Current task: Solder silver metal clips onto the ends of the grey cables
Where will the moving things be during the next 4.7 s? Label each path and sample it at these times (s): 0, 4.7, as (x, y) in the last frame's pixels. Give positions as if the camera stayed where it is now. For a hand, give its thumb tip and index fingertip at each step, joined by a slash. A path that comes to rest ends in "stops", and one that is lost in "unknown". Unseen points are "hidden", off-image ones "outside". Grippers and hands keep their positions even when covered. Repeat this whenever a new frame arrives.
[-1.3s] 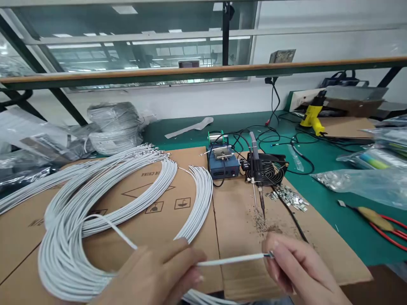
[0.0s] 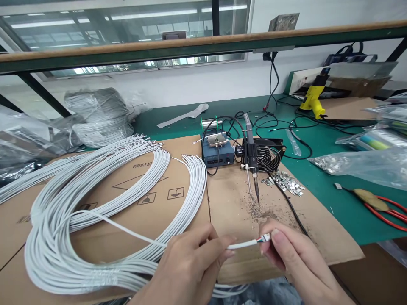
grey cable: (238, 246) (286, 267)
left hand: (227, 249)/(238, 244) (293, 275)/outside
right hand: (271, 230)/(264, 259) (291, 248)/(290, 252)

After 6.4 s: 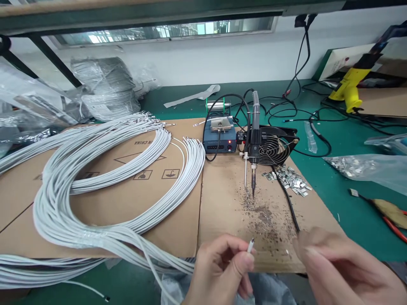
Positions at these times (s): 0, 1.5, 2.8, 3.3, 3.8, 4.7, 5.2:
grey cable: (249, 250) (249, 248) (247, 243) (251, 255) (256, 262) (251, 251) (244, 245)
left hand: (257, 251)/(253, 261) (242, 249)/(245, 257) (243, 244)/(244, 261) (257, 259)/(250, 268) (259, 262)/(259, 280) (245, 252)/(245, 265) (249, 247)/(239, 258)

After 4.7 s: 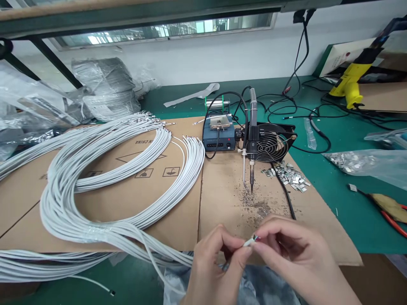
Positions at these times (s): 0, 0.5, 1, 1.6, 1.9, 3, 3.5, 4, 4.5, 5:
grey cable: (249, 243) (242, 237) (228, 232) (215, 228) (218, 230) stops
silver metal clip: hidden hidden hidden (294, 186) (292, 184) (253, 193) stops
left hand: (243, 244)/(243, 257) (247, 239)/(238, 250) unknown
right hand: (254, 237)/(257, 247) (246, 236)/(249, 253) (287, 233)/(283, 230) (294, 188)/(300, 188) (294, 187)/(295, 189) (252, 192)/(253, 196) stops

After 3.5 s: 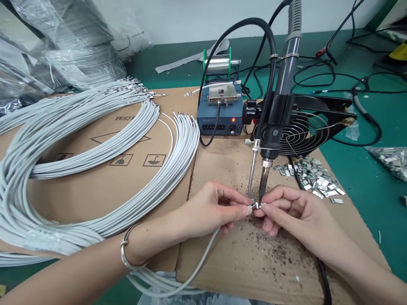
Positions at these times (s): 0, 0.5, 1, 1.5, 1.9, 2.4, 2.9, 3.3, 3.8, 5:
grey cable: (205, 254) (206, 254) (207, 253) (205, 253) (206, 252) (206, 254) (204, 254) (204, 255) (205, 269) (202, 274)
silver metal clip: (259, 205) (261, 206) (261, 207) (260, 206) (260, 207) (259, 208) (260, 208) (259, 208) (263, 222) (263, 226)
left hand: (256, 211)/(253, 216) (257, 213)/(254, 216) (256, 214)/(254, 215) (256, 213)/(253, 214) (259, 212)/(253, 215) (256, 214)/(253, 215) (261, 214)/(252, 217) (261, 212)/(251, 216) (264, 229)/(255, 230) (268, 233)/(255, 233)
right hand: (259, 204)/(259, 208) (260, 203)/(260, 206) (263, 203)/(261, 208) (261, 206)/(259, 209) (261, 204)/(259, 207) (259, 206)/(259, 208) (259, 206)/(260, 208) (260, 205)/(259, 208) (276, 231)/(266, 232) (276, 233)/(266, 234)

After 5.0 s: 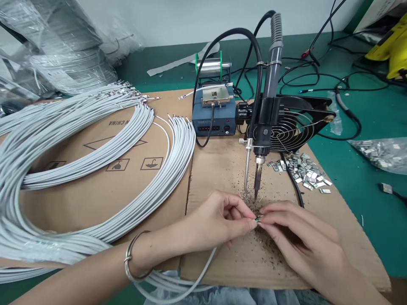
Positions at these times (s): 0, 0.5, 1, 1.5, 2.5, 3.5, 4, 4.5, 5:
grey cable: (205, 268) (209, 270) (207, 264) (207, 266) (206, 270) (204, 255) (205, 255) (209, 259) (213, 270)
silver metal clip: (259, 219) (260, 215) (261, 212) (265, 217) (263, 224) (255, 202) (256, 202) (257, 206) (260, 218)
left hand: (264, 225)/(253, 226) (259, 220)/(254, 225) (257, 217)/(251, 220) (261, 220)/(253, 223) (263, 227)/(256, 231) (252, 205)/(247, 208) (252, 204)/(247, 209) (256, 212)/(249, 215) (260, 224)/(253, 226)
right hand: (272, 224)/(263, 226) (263, 219)/(263, 225) (261, 211)/(263, 214) (272, 223)/(263, 217) (281, 232)/(269, 231) (254, 201)/(256, 204) (258, 202)/(256, 203) (260, 207)/(259, 210) (277, 228)/(262, 223)

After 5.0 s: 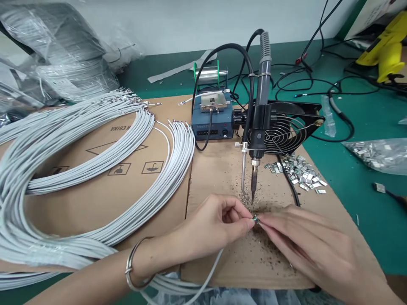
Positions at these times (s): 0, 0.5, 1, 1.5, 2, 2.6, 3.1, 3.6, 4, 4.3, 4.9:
grey cable: (212, 270) (211, 273) (211, 275) (212, 273) (214, 272) (214, 269) (210, 256) stops
silver metal clip: (257, 219) (256, 221) (256, 223) (256, 220) (255, 216) (259, 219) (254, 205) stops
left hand: (257, 224)/(250, 226) (255, 225)/(250, 227) (256, 227)/(251, 228) (255, 225)/(251, 228) (255, 221)/(251, 225) (256, 222)/(252, 227) (249, 208)/(245, 212) (251, 205)/(244, 209) stops
right hand: (274, 227)/(259, 223) (269, 227)/(259, 227) (271, 228)/(261, 228) (271, 224)/(262, 226) (265, 221)/(259, 226) (260, 221)/(261, 222) (256, 206)/(255, 209) (256, 203)/(254, 205) (256, 200)/(255, 204) stops

